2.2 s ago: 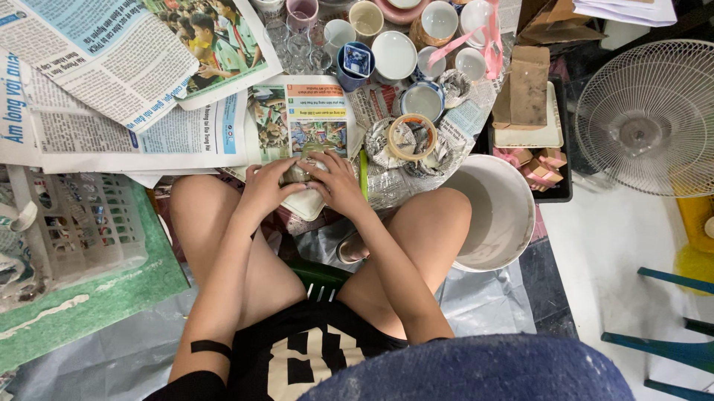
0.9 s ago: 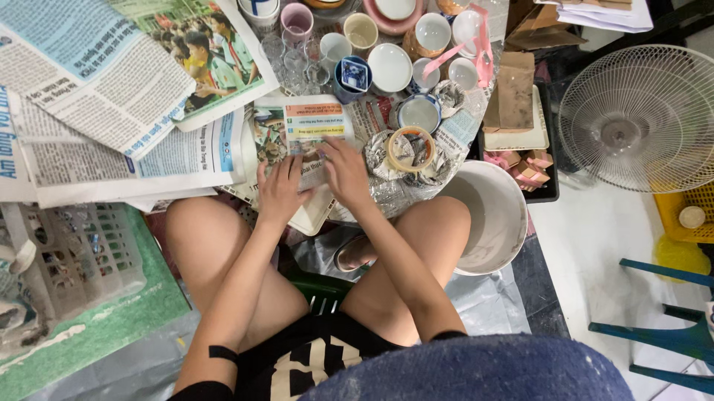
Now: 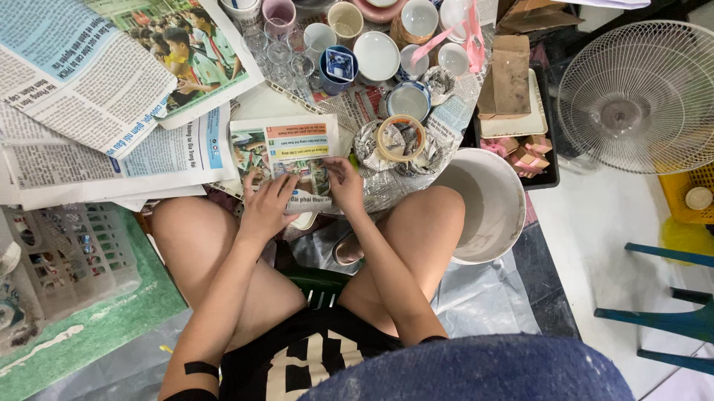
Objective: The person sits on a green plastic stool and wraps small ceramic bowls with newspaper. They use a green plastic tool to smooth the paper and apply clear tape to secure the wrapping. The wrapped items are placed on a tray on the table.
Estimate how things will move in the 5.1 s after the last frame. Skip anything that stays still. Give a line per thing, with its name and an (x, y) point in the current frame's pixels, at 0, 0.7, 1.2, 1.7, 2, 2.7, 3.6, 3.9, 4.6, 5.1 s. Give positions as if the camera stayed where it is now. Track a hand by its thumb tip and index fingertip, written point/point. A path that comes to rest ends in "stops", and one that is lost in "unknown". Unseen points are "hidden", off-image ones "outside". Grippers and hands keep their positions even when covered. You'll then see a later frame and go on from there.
left hand: (297, 215)/(298, 176) (297, 200)/(287, 162) (290, 200)/(275, 168) (278, 199)/(267, 168) (278, 198)/(263, 169) (281, 192)/(265, 165) (258, 187)/(253, 174) (276, 193)/(255, 177) (271, 183)/(256, 161) (274, 177)/(266, 156)
right hand: (329, 170)/(328, 161) (294, 194)/(291, 169) (287, 183)/(289, 160) (301, 191)/(284, 157) (303, 189)/(285, 155) (301, 188)/(283, 157) (297, 188)/(283, 155) (297, 186)/(285, 154) (301, 185)/(288, 150) (298, 187)/(293, 144)

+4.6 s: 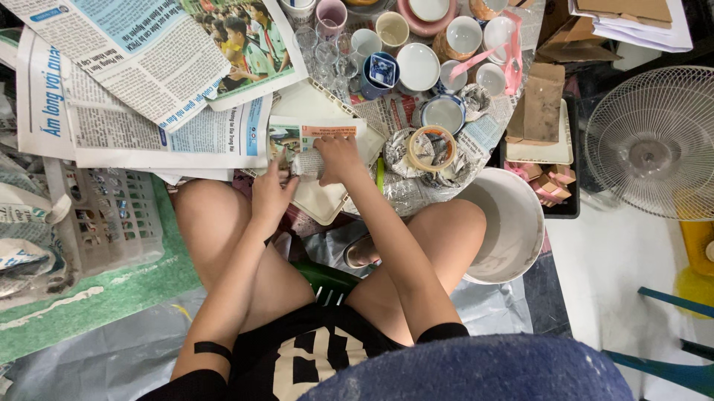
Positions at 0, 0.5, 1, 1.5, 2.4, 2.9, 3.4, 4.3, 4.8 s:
folded newspaper sheet with orange panel: (308, 150) (311, 153) (316, 165) (318, 169) (323, 166) (330, 170) (332, 175) stops
left hand: (298, 178)/(286, 155) (301, 172)/(296, 151) (303, 195)/(294, 168) (297, 184)/(296, 180) (317, 187)/(309, 159) (313, 196)/(298, 179) (317, 203)/(314, 169) (313, 202)/(309, 172) (313, 199)/(300, 171)
right hand: (325, 183)/(317, 148) (322, 185)/(323, 142) (322, 196)/(322, 158) (326, 194)/(327, 159) (326, 192)/(326, 152) (348, 189)/(365, 158) (345, 191)/(379, 170) (333, 198)/(333, 180) (331, 191)/(316, 166)

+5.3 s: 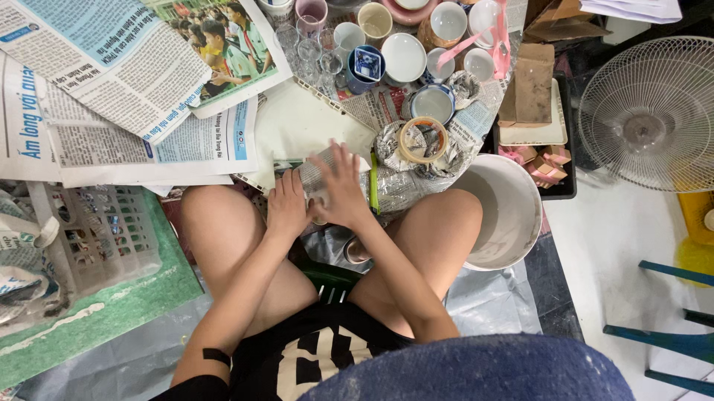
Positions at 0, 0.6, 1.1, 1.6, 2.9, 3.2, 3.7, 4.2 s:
folded newspaper sheet with orange panel: (316, 176) (320, 175) (325, 176) (331, 173) (320, 178) (324, 177) (326, 174) (338, 165)
left hand: (311, 202)/(294, 169) (316, 199)/(298, 166) (325, 201)/(306, 169) (314, 194)/(305, 175) (307, 203)/(300, 176) (313, 201)/(312, 184) (314, 197)/(312, 185) (330, 194)/(318, 162)
right hand: (320, 196)/(317, 152) (337, 163)/(349, 163) (346, 159)/(350, 163) (323, 197)/(310, 168) (327, 201)/(316, 168) (330, 203)/(326, 173) (330, 203)/(328, 172) (328, 194)/(331, 167)

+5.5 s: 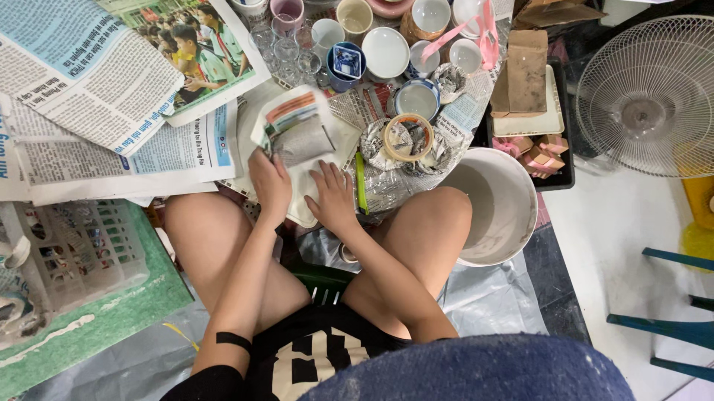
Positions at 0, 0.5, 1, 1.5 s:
stack of large newspaper sheets: (116, 111) (116, 111) (97, 101) (34, 75)
left hand: (276, 154)/(267, 150) (198, 171)/(197, 138) (193, 154)/(198, 134) (117, 82)/(115, 59)
right hand: (308, 198)/(313, 170) (312, 194)/(313, 184) (296, 220)/(294, 211) (294, 219)/(291, 210)

